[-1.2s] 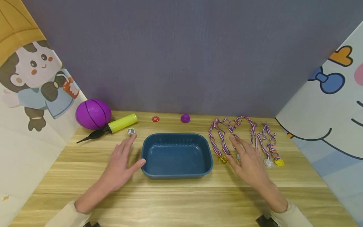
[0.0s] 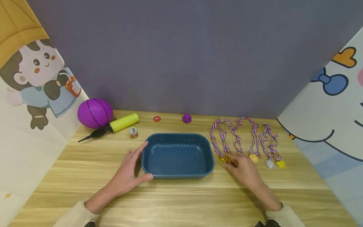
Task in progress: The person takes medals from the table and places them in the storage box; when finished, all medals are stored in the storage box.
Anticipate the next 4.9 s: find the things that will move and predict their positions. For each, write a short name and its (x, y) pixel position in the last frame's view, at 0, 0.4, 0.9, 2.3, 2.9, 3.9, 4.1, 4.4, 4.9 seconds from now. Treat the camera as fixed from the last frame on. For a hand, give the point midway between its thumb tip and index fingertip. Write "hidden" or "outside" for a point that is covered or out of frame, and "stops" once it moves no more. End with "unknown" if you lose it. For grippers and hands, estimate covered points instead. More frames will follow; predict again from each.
gold medal with striped ribbon: (224, 160) (224, 160) (223, 158) (238, 121) (232, 122) (232, 115) (224, 119) (205, 128) (188, 139)
right hand: (226, 161) (225, 162) (226, 160) (239, 123) (234, 123) (235, 117) (227, 120) (208, 129) (189, 142)

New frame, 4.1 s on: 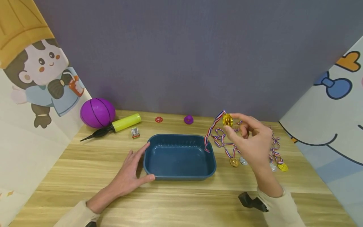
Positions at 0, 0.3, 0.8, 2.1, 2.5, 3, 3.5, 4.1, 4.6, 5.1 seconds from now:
gold medal with striped ribbon: (227, 120) (208, 130) (190, 140) (162, 166) (160, 168) stops
right hand: (230, 122) (210, 131) (191, 143) (161, 168) (160, 170) (160, 169) (163, 165) (174, 160) (189, 157) (205, 157)

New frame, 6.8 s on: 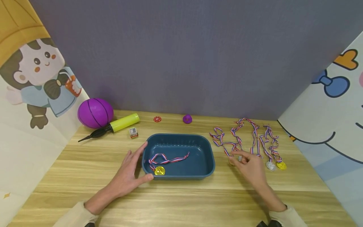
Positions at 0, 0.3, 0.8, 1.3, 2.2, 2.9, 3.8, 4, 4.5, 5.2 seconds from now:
bronze medal with striped ribbon: (233, 161) (233, 161) (233, 161) (233, 161) (238, 147) (243, 133) (253, 118) (254, 114) (254, 105) (250, 92)
right hand: (232, 157) (233, 158) (235, 162) (234, 162) (238, 148) (244, 134) (256, 120) (257, 116) (257, 105) (255, 90)

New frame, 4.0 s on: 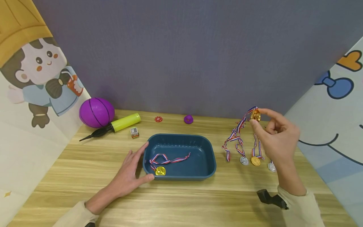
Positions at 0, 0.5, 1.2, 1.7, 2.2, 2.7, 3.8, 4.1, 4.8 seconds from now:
bronze medal with striped ribbon: (256, 115) (256, 106) (253, 93) (232, 101) (208, 128) (190, 146) (172, 165) (171, 167) (169, 170)
right hand: (259, 117) (260, 106) (257, 91) (235, 100) (209, 127) (189, 149) (171, 168) (170, 170) (174, 169)

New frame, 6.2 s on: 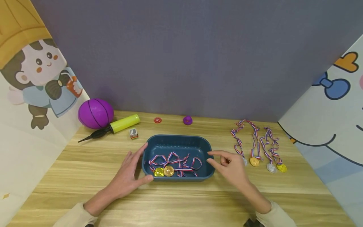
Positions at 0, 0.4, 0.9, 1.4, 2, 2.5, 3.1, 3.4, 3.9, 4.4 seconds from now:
silver medal with striped ribbon: (244, 161) (244, 161) (244, 161) (244, 161) (243, 161) (238, 163) (237, 163) (237, 163) (239, 155) (241, 145)
right hand: (210, 159) (222, 160) (233, 161) (242, 160) (244, 162) (240, 163) (240, 165) (239, 165) (241, 158) (244, 148)

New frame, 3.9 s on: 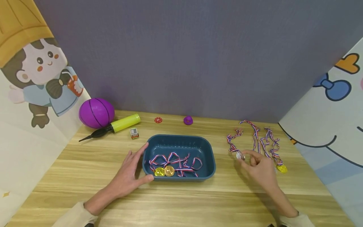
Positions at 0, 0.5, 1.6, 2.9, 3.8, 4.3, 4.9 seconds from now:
silver medal with striped ribbon: (240, 156) (242, 146) (253, 127) (250, 116) (215, 136) (199, 148) (188, 158)
right hand: (242, 159) (244, 148) (255, 127) (254, 116) (216, 138) (200, 151) (187, 161)

